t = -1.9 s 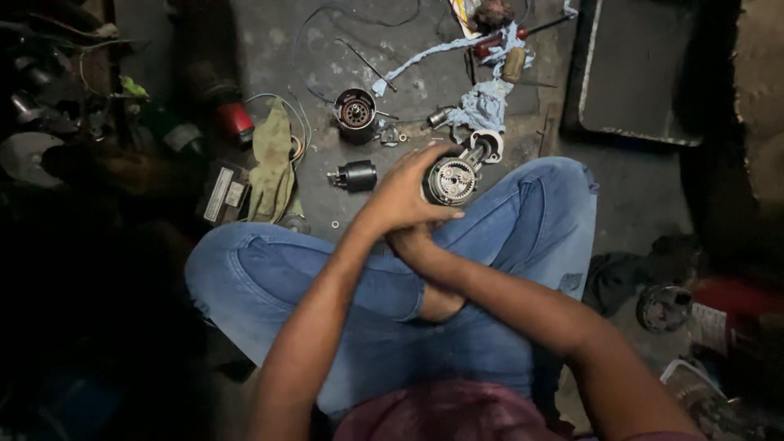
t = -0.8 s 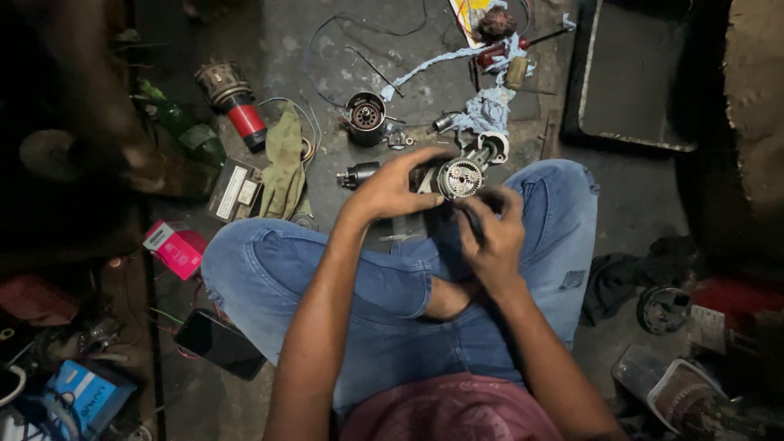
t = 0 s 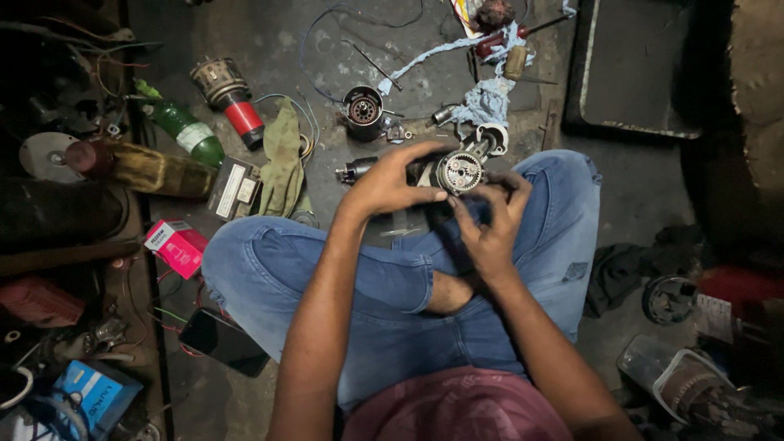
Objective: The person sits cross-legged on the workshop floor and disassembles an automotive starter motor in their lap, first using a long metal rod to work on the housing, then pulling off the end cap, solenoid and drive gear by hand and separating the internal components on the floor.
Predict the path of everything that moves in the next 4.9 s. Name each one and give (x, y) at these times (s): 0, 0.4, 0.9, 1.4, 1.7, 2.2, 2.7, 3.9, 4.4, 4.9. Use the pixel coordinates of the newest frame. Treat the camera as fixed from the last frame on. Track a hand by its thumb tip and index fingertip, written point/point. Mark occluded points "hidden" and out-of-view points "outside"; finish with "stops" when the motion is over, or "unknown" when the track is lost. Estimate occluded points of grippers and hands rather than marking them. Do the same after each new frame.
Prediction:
silver starter drive housing with planetary gears: (462, 169) (461, 168) (460, 168) (459, 169) (461, 169) (461, 171) (461, 170) (449, 196) stops
left hand: (443, 201)/(448, 145) (443, 198)/(449, 145) (445, 197)/(447, 147) (449, 202)/(452, 147) (453, 204)/(456, 147) (453, 207)/(454, 144) (450, 201)/(451, 147) (278, 108)/(267, 96) (229, 72)/(231, 68) (304, 78)/(294, 73)
right hand: (453, 200)/(472, 189) (455, 198)/(493, 173) (460, 201)/(489, 172) (464, 200)/(491, 173) (469, 198)/(493, 166) (465, 197)/(484, 171) (495, 174)/(506, 154) (505, 116)/(498, 118) (478, 117)/(482, 95) (498, 105)/(503, 79)

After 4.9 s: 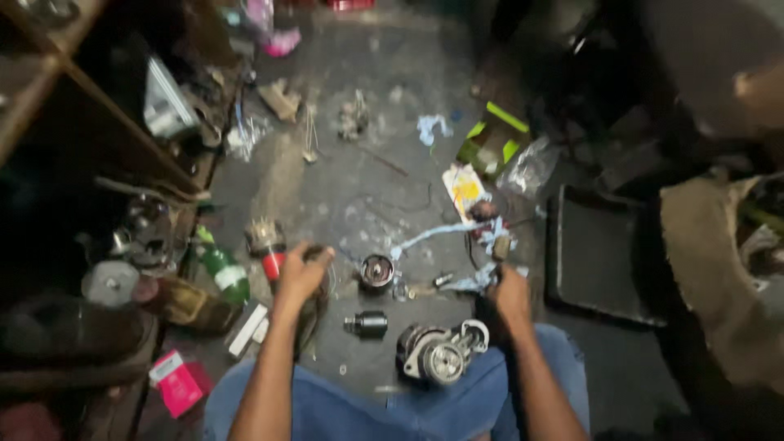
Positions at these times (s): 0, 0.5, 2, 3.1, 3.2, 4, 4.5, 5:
silver starter drive housing with planetary gears: (443, 356) (443, 356) (448, 359) (341, 293) (312, 286) (308, 277) (429, 321) (466, 338)
crumpled light blue rag: (480, 281) (479, 284) (580, 263) (525, 235) stops
black hollow cylindrical motor casing: (414, 345) (414, 345) (414, 345) (432, 343) (421, 344) (405, 333) (423, 323) (423, 323)
left hand: (335, 243)/(327, 238) (357, 252)/(341, 237) (440, 370)/(431, 308) (377, 313)/(337, 272) (350, 302)/(305, 268) (340, 294)/(295, 262) (431, 353)/(409, 297) (464, 373)/(450, 311)
right hand: (490, 278)/(493, 258) (488, 284)/(485, 268) (597, 264)/(608, 259) (433, 386)/(441, 314) (416, 388)/(424, 320) (419, 362)/(420, 314) (301, 368)/(286, 357) (369, 387)/(370, 358)

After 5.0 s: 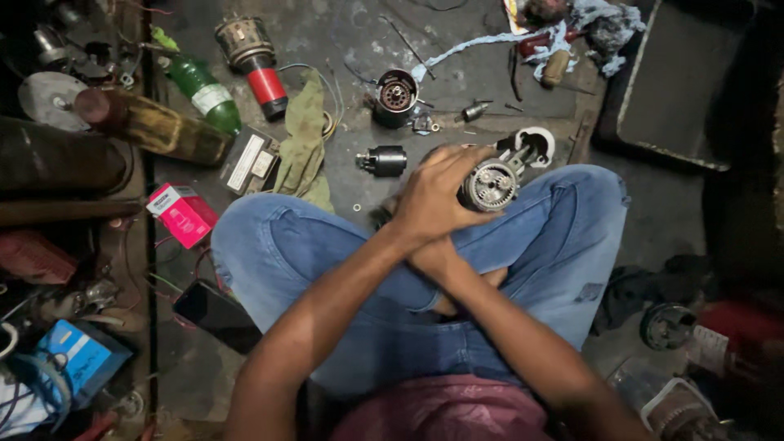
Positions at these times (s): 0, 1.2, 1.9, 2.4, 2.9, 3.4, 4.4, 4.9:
round metal gear cover plate: (382, 217) (489, 177) (486, 179) (497, 182) (487, 177) (491, 179) (506, 177) (499, 170)
left hand: (495, 215)/(489, 146) (473, 202)/(472, 149) (466, 184)/(464, 151) (459, 168)/(462, 151) (462, 174)/(456, 167) (466, 179)/(465, 164) (467, 166)/(473, 160) (476, 177)/(479, 171)
right hand: (386, 225)/(387, 197) (498, 205)/(505, 187) (476, 204)/(502, 179) (498, 207)/(526, 183) (481, 205)/(501, 171) (482, 206)/(506, 170) (508, 210)/(529, 146) (514, 195)/(514, 152)

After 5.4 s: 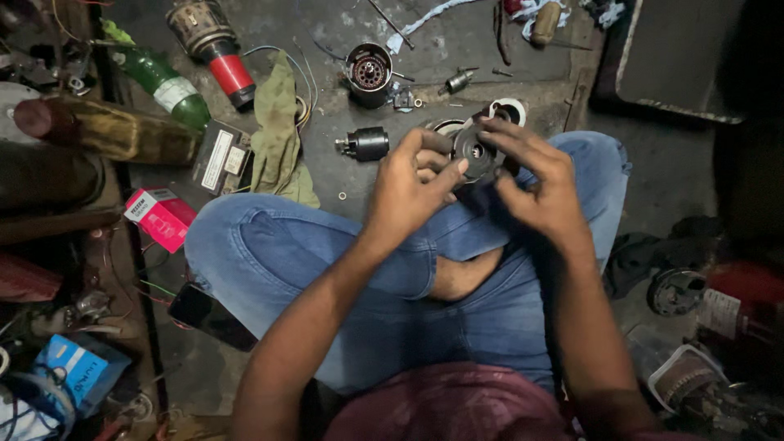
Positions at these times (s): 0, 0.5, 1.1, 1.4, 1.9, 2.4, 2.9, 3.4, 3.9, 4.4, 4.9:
left hand: (462, 164)/(448, 148) (458, 159)/(446, 136) (450, 157)/(443, 146) (448, 158)/(442, 144) (447, 158)/(444, 141) (453, 168)/(442, 143) (451, 172)/(442, 144) (453, 179)/(439, 138) (351, 113)/(334, 85) (374, 134)/(365, 106) (454, 176)/(460, 108)
right hand: (500, 175)/(486, 135) (483, 187)/(483, 128) (488, 190)/(495, 120) (479, 191)/(496, 118) (466, 192)/(490, 128) (475, 190)/(487, 118) (474, 191)/(479, 121) (571, 136)/(546, 119) (623, 59)/(574, 57) (533, 119)/(505, 118) (413, 106)/(407, 82)

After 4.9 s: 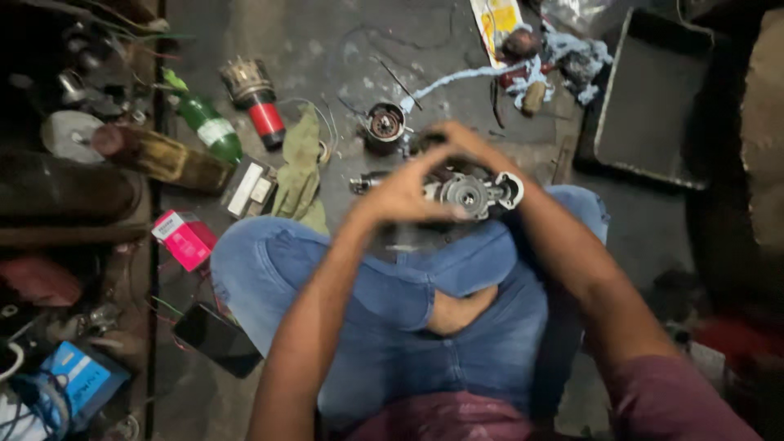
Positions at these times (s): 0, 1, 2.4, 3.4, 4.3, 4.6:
left hand: (454, 214)/(461, 158) (473, 225)/(475, 172) (485, 204)/(473, 173) (494, 196)/(475, 169) (430, 130)/(438, 143) (420, 173)/(404, 126)
right hand: (420, 156)/(416, 136) (559, 163)/(564, 127) (497, 225)/(497, 180) (498, 193)/(501, 168) (509, 206)/(494, 191) (517, 197)/(493, 179)

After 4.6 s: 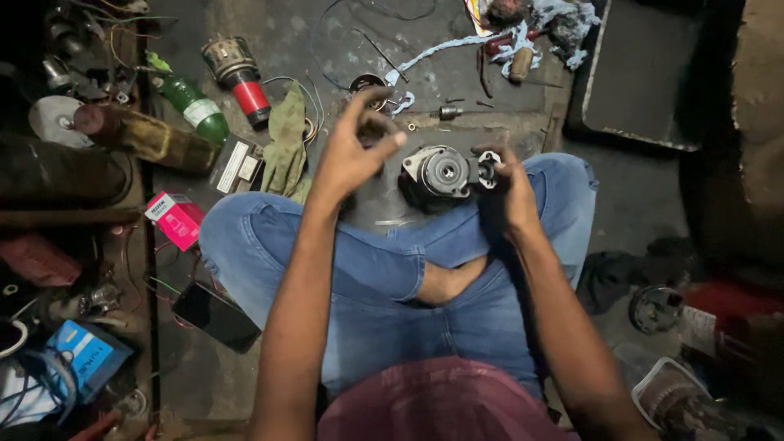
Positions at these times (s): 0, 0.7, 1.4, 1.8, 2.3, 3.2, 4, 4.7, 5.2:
silver starter drive housing with planetary gears: (448, 172) (438, 138) (420, 137) (436, 152) (460, 174) (465, 164) (457, 173) (450, 171) (450, 171)
round metal gear cover plate: (446, 170) (426, 136) (400, 134) (418, 152) (442, 176) (455, 166) (449, 171) (412, 123) (404, 123)
left hand: (402, 143)/(386, 97) (456, 170)/(425, 108) (432, 164)/(398, 99) (448, 182)/(415, 114) (461, 206)/(443, 141) (467, 198)/(445, 133) (464, 201)/(452, 142) (433, 113)/(417, 114) (291, 176)/(273, 165)
right hand: (503, 165)/(479, 149) (500, 177)/(496, 161) (432, 168)/(400, 168) (443, 170)/(409, 164) (455, 173)/(425, 165) (518, 177)/(521, 163) (485, 182)/(478, 138) (462, 137)/(463, 107) (485, 141)/(488, 124)

